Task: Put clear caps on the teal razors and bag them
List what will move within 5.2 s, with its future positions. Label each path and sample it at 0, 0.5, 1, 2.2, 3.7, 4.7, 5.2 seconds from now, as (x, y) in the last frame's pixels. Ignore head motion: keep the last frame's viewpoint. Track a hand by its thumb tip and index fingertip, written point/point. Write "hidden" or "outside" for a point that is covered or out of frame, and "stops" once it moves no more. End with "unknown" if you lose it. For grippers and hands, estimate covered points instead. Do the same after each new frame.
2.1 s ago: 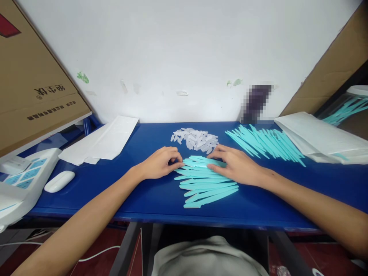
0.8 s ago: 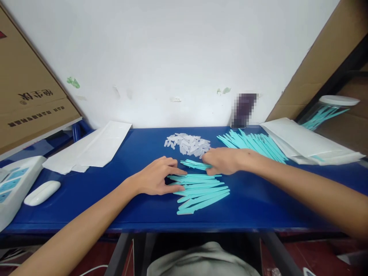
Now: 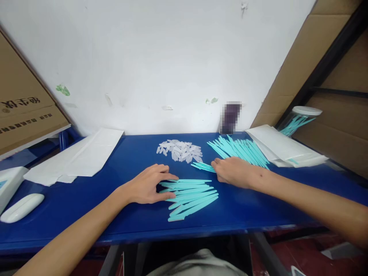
bunch of capped teal razors: (204, 166) (225, 142) hidden hidden hidden hidden hidden
pile of uncapped teal razors: (191, 198) (190, 196) (193, 191) (189, 190) (191, 194) stops
left hand: (175, 197)/(178, 180) (182, 212)/(191, 175) (181, 203)/(192, 178) (173, 168)/(174, 161) (175, 170)/(173, 171) (174, 170)/(175, 169) (168, 163)/(179, 158)
right hand: (219, 174)/(218, 173) (227, 153)/(233, 156) (219, 146)/(229, 151) (192, 189)/(184, 179) (191, 179)/(182, 169) (190, 183)/(182, 178) (194, 177)/(194, 176)

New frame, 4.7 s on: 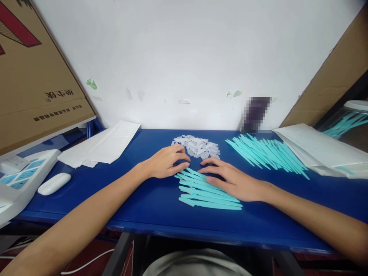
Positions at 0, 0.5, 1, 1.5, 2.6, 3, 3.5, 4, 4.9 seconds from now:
teal razor: (200, 175) (201, 173) (204, 167) (204, 162) (203, 163) (204, 163) (200, 165) stops
teal razor: hidden hidden hidden hidden hidden hidden (200, 178) (196, 176) (200, 170)
clear plastic cap: hidden hidden hidden hidden hidden hidden hidden (173, 145) (176, 153)
left hand: (188, 165)/(189, 164) (182, 157)/(193, 154) (183, 157)/(187, 159) (185, 161)/(185, 161) (188, 163)/(184, 162) (193, 165)/(187, 164) (190, 158)/(185, 160) (174, 148)/(172, 151) (176, 154)/(176, 156)
right hand: (207, 180)/(197, 174) (210, 175)/(210, 174) (219, 170)/(219, 173) (217, 164)/(222, 169) (214, 160)/(217, 167) (212, 164)/(211, 165) (210, 169)/(207, 168) (211, 181)/(207, 180) (216, 174)/(220, 177)

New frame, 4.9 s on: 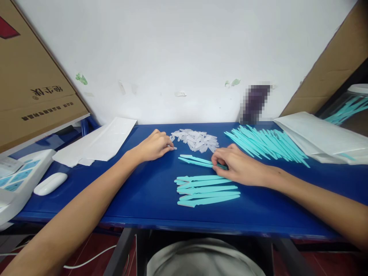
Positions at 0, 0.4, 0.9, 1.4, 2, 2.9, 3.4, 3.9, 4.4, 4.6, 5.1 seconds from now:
teal razor: (198, 163) (203, 156) (204, 157) (201, 161) (202, 165) (197, 163) stops
teal razor: (201, 178) (201, 178) (201, 178) (201, 178) (201, 178) (199, 177) (203, 164) (203, 164) (204, 164) (203, 166) (203, 168)
clear plastic cap: (174, 148) (177, 156) (178, 161) (181, 163) (188, 163) (183, 161) hidden hidden hidden hidden hidden
clear plastic cap: hidden hidden hidden hidden hidden (172, 139) (171, 149) (175, 166) (176, 166) (176, 167) (186, 166)
clear plastic cap: hidden hidden hidden hidden hidden hidden (177, 144) (177, 144) (177, 144) (177, 144) (175, 152)
left hand: (174, 149)/(174, 151) (173, 157)/(175, 157) (175, 164)/(175, 165) (181, 164)/(179, 166) (188, 162)/(186, 164) (169, 143)/(174, 140) (170, 150)/(176, 151) (172, 168)/(170, 167) (172, 170)/(168, 169) (173, 170)/(169, 169) (182, 155)/(180, 156)
right hand: (214, 167)/(219, 169) (217, 156)/(217, 158) (217, 154)/(217, 158) (214, 161)/(213, 163) (215, 167)/(218, 170) (214, 179)/(213, 179) (214, 164)/(220, 169) (216, 165)/(215, 168) (217, 165)/(215, 168) (215, 167)/(213, 169) (213, 167)/(213, 170)

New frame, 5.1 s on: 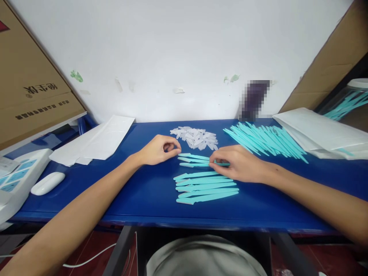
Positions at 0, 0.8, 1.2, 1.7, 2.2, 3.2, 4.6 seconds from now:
teal razor: (198, 175) (197, 174) (197, 173) (197, 172) (199, 142) (199, 150) (197, 157)
clear plastic cap: (174, 149) (170, 163) (175, 136) (175, 138) (177, 137) (183, 146) hidden
left hand: (181, 153)/(179, 154) (170, 166)/(166, 163) (177, 141)/(178, 138) (178, 142)/(175, 138) (179, 145)/(175, 140) (184, 148)/(184, 145) (172, 143)/(175, 144)
right hand: (212, 164)/(212, 167) (214, 173)/(215, 174) (216, 172)/(216, 174) (215, 171)/(218, 172) (216, 152)/(218, 155) (213, 154)/(216, 158) (220, 181)/(217, 179)

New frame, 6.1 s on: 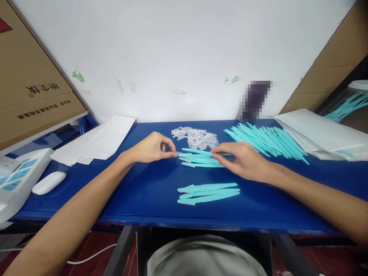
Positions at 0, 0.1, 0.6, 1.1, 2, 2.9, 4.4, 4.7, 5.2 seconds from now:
teal razor: (201, 156) (201, 153) (202, 151) (203, 147) (201, 159) hidden hidden hidden hidden
teal razor: (199, 151) (201, 149) (202, 145) (205, 141) (201, 149) (203, 150) (202, 145) (201, 152) (200, 153)
clear plastic cap: hidden hidden hidden hidden hidden (175, 146) (183, 144) (188, 151) hidden
left hand: (178, 156)/(174, 155) (178, 155)/(174, 154) (177, 154)/(176, 154) (178, 150)/(176, 150) (173, 140)/(180, 137) (172, 147)/(177, 145) (185, 147)/(185, 144) (190, 153)/(192, 150) (185, 154)/(185, 152)
right hand: (216, 155)/(210, 157) (217, 154)/(211, 155) (218, 151)/(213, 152) (224, 147)/(217, 147) (216, 156)/(212, 156) (217, 153)/(219, 157) (219, 148)/(220, 151) (215, 153)/(216, 157) (211, 173)/(217, 174)

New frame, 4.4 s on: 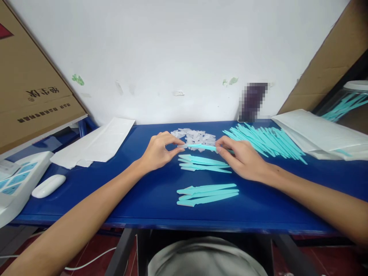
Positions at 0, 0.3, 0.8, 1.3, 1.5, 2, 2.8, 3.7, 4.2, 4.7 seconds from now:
teal razor: (201, 146) (200, 153) (199, 154) (199, 154) (199, 154) (199, 154) hidden hidden hidden hidden
teal razor: hidden hidden (205, 188) (198, 184) (200, 171) (208, 146) (200, 152) (200, 145) (201, 154) (201, 155)
clear plastic cap: (182, 146) (187, 152) hidden hidden hidden hidden hidden hidden hidden hidden
clear plastic cap: hidden hidden hidden hidden hidden hidden (177, 141) (184, 141) (188, 151) hidden
left hand: (184, 149)/(184, 145) (190, 154)/(191, 151) (184, 155)/(184, 154) (172, 141)/(175, 139) (176, 144)/(183, 142) (175, 145)/(182, 146) (174, 144)/(177, 143) (181, 143)/(183, 140) (188, 153)/(192, 150) (185, 151)/(193, 146)
right hand: (218, 149)/(219, 152) (214, 154)/(215, 157) (211, 174)/(216, 175) (211, 186)/(215, 186) (212, 176)/(216, 179) (214, 156)/(222, 160) (212, 163)/(215, 167) (216, 146)/(217, 152) (212, 154)/(213, 159) (214, 184)/(213, 183)

